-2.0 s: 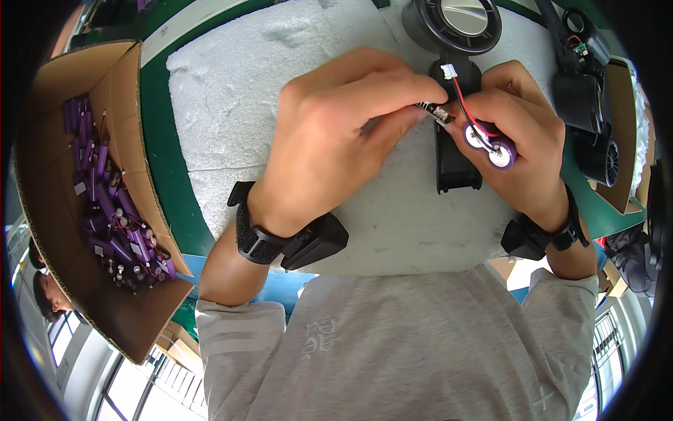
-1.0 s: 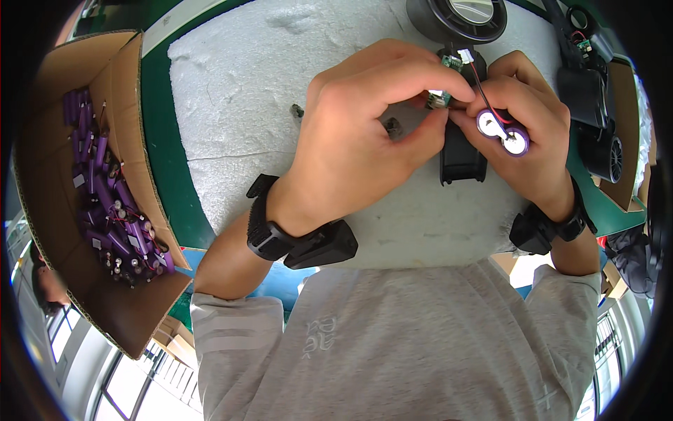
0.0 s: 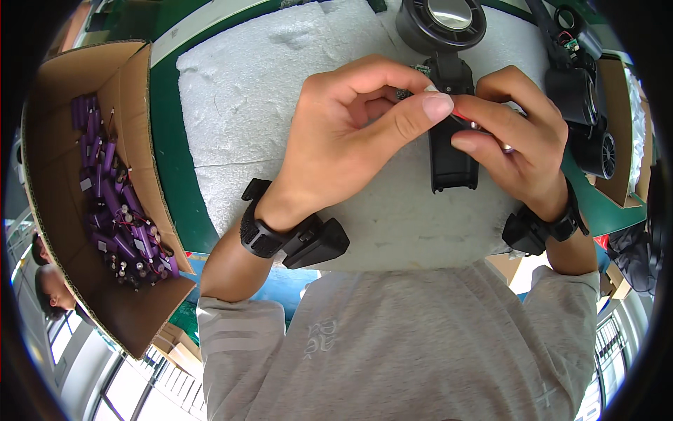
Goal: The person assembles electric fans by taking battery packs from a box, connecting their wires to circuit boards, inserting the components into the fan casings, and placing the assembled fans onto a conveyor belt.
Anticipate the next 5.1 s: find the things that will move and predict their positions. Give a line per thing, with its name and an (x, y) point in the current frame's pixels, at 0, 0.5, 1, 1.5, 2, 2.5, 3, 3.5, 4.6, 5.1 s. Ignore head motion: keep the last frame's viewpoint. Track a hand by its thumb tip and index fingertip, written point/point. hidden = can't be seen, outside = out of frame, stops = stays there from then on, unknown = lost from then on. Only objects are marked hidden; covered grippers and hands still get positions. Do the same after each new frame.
black fan casing: (451, 80) (451, 80) (451, 80) (451, 80) (451, 80) (451, 80) (451, 80) (442, 114) (439, 95) (433, 98)
purple battery pack: (507, 145) (506, 139) (501, 142) (498, 139) (503, 135) (498, 128) (496, 128) (498, 121) (505, 111) (501, 119)
green circuit board: (410, 86) (408, 84) (409, 93) (417, 84) (435, 87) (446, 90) (454, 92) (442, 86) (446, 94) (447, 96)
left hand: (434, 115)/(437, 95) (428, 114)/(427, 99) (406, 127)/(425, 77) (405, 121)/(413, 67) (404, 114)/(432, 65) (402, 104)/(430, 72) (402, 103)/(429, 84) (440, 110)/(443, 56) (429, 115)/(446, 72) (439, 106)/(486, 76)
right hand: (461, 125)/(457, 99) (458, 108)/(452, 96) (451, 120)/(446, 108) (444, 115)/(448, 111) (457, 109)/(457, 84) (449, 102)/(457, 68) (449, 103)/(445, 68) (444, 97)/(449, 74) (459, 101)/(458, 83) (458, 102)/(452, 83)

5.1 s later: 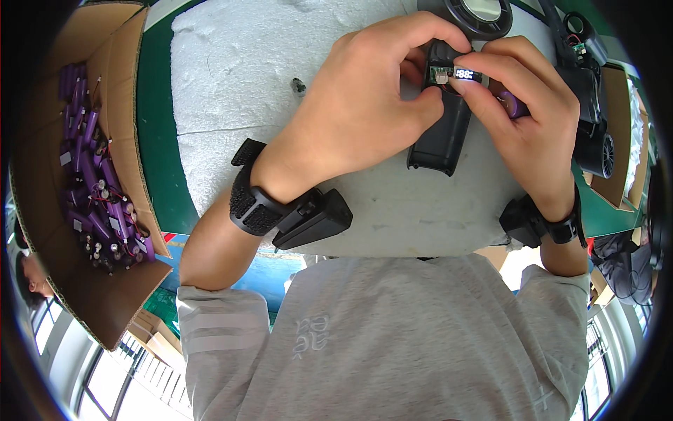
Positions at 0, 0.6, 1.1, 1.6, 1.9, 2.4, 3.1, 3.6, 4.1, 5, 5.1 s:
black fan casing: (450, 68) (449, 70) (447, 69) (456, 66) (458, 93) (453, 74) (418, 49) (423, 56) (421, 53) stops
purple battery pack: (511, 103) (509, 102) (511, 101) (522, 99) (522, 99) (510, 135) (478, 102) (477, 107) (473, 108) stops
green circuit board: (457, 75) (456, 70) (449, 66) (456, 70) (459, 82) (460, 88) (421, 58) (424, 67) (423, 67) (415, 62) (418, 64)
left hand: (453, 80)/(506, 52) (444, 76)/(490, 48) (444, 75)/(491, 52) (436, 87)/(471, 50) (430, 93)/(472, 66) (438, 84)/(462, 69) (389, 75)/(435, 47) (396, 85)/(440, 62) (394, 82)/(436, 59) (387, 81)/(432, 55) (390, 81)/(432, 53)
right hand: (468, 83)/(464, 62) (464, 74)/(465, 53) (463, 70)/(471, 54) (470, 74)/(479, 58) (473, 80)/(491, 75) (488, 135)/(484, 104) (498, 129)/(503, 113) (486, 135)/(490, 129) (483, 138)/(489, 124) (484, 141)/(490, 133) (481, 142)/(488, 137)

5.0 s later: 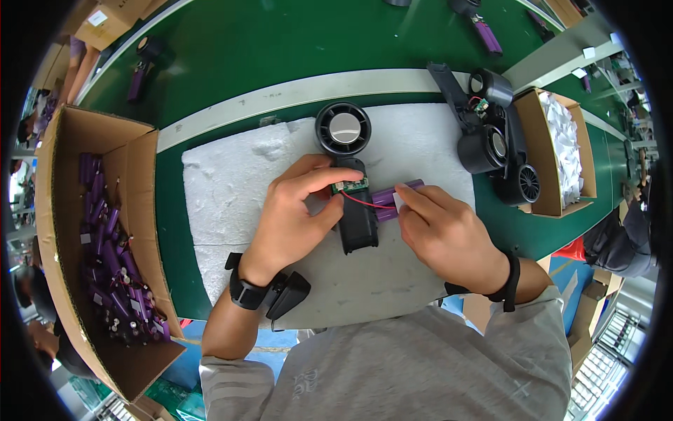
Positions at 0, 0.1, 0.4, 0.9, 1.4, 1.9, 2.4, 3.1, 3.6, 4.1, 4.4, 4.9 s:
purple battery pack: (394, 200) (397, 200) (395, 201) (405, 200) (416, 221) (413, 232) (394, 238) (375, 226) (375, 221) (372, 217) stops
green circuit board: (350, 184) (353, 185) (352, 186) (355, 185) (356, 185) (361, 187) (367, 187) (363, 187) (363, 185) (359, 182) stops
left hand: (335, 201)/(359, 177) (337, 201)/(360, 176) (334, 203)/(357, 176) (334, 203)/(357, 177) (340, 200)/(360, 175) (345, 205)/(363, 176) (346, 199)/(364, 174) (338, 195)/(365, 175) (351, 203)/(366, 175) (360, 221)/(370, 176) (360, 215)/(366, 174) (362, 213)/(367, 162)
right hand: (415, 223)/(415, 217) (413, 225)/(414, 220) (417, 218)/(418, 212) (528, 129)/(519, 111) (408, 242)/(391, 209) (436, 279)/(382, 199) (413, 277)/(375, 196) (386, 249)/(369, 218) (383, 249)/(377, 225) (380, 242)/(372, 200) (374, 239)/(362, 187) (381, 240)/(361, 190)

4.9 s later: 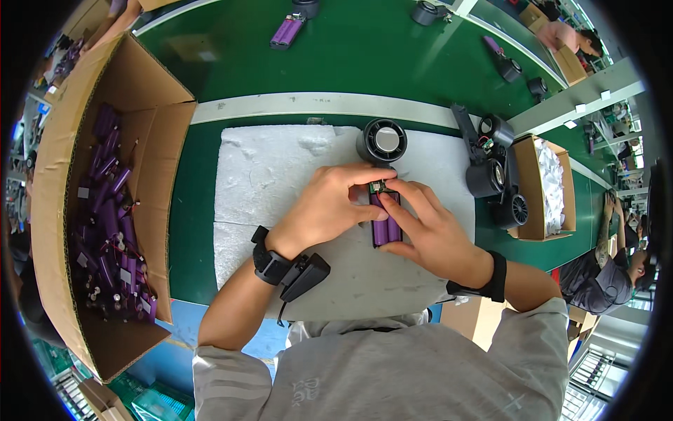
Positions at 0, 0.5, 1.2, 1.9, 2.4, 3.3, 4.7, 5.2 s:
black fan casing: (384, 177) (368, 22) (391, 17) (391, 17) (391, 17) hidden hidden hidden
purple battery pack: (386, 219) (372, 38) (394, 29) (394, 29) (394, 29) hidden hidden hidden
green circuit board: (379, 187) (367, 21) hidden hidden hidden hidden hidden hidden
black fan casing: (429, 13) (429, 13) (466, 30) (344, 208) (421, 220) (411, 189) (408, 191) (407, 194)
purple battery pack: hidden hidden hidden hidden (189, 141) (430, 194) (426, 225) (433, 217)
green circuit board: hidden hidden hidden (348, 167) (391, 224) (386, 198) (391, 206) (385, 203)
left hand: (380, 215)/(390, 172) (375, 188)/(378, 148) (373, 171)/(372, 140) (143, 145)/(138, 144) (167, 124)/(171, 117) (394, 216)/(389, 191) (384, 221)/(398, 212) (387, 219)/(390, 207)
right hand: (390, 243)/(384, 193) (372, 54)/(369, 26) (448, 19)/(452, 16) (407, 216)/(383, 206) (431, 189)/(403, 162) (410, 193)/(421, 185) (407, 220)/(409, 206) (438, 190)/(424, 208)

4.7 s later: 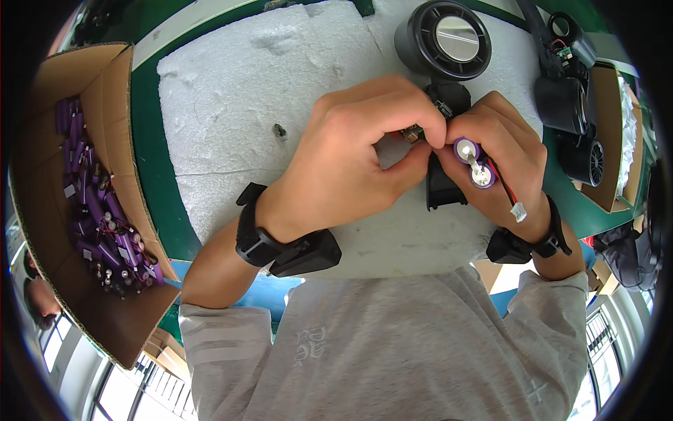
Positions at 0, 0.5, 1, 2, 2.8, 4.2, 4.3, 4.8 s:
purple battery pack: (474, 163) (488, 157) (493, 157) (503, 157) (491, 166) (487, 137) stops
green circuit board: (419, 126) (410, 119) (413, 132) (410, 110) (426, 104) (447, 105) stops
left hand: (408, 147)/(430, 140) (413, 143)/(418, 129) (427, 150)/(433, 138) (416, 137)/(439, 99) (411, 142)/(428, 91) (404, 127)/(433, 97) (403, 125)/(432, 99) (402, 122)/(431, 100)
right hand: (444, 146)/(450, 132) (501, 115)/(473, 133) (440, 153)/(463, 161) (452, 136)/(448, 123) (444, 140)/(442, 129) (445, 120)/(459, 87) (445, 119)/(457, 84) (446, 118)/(452, 84)

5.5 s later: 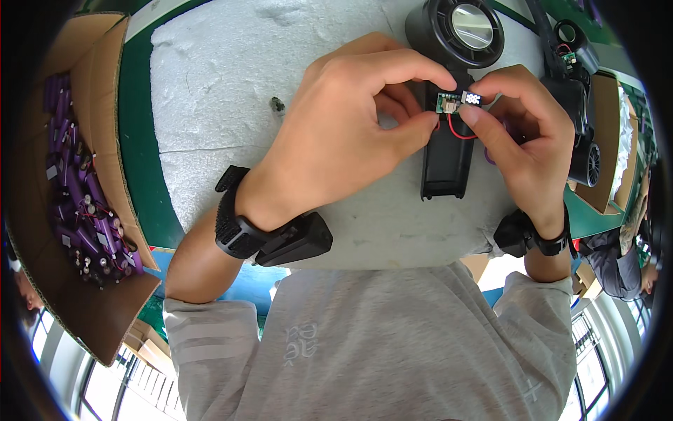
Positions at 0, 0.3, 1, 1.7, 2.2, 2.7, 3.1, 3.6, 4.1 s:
black fan casing: (452, 97) (451, 99) (451, 97) (449, 99) (450, 95) (434, 88) (415, 74) stops
purple battery pack: (503, 139) (509, 135) (507, 132) (505, 135) (500, 139) (499, 143) (499, 143) (482, 145) (467, 112)
green circuit board: (461, 101) (454, 111) (454, 103) (452, 104) (453, 109) (435, 98) (414, 90) stops
left hand: (417, 116)/(448, 79) (419, 120)/(451, 82) (415, 110)/(444, 82) (412, 107)/(445, 80) (407, 101)/(463, 95) (398, 121)/(447, 89) (385, 110)/(426, 75) (386, 109)/(423, 78) (392, 100)/(427, 73)
right hand: (465, 115)/(473, 88) (468, 121)/(472, 101) (466, 113)/(470, 90) (464, 115)/(468, 91) (465, 142)/(467, 92) (504, 172)/(525, 123) (496, 245)/(523, 238) (472, 167)/(473, 121) (481, 135)/(491, 129)

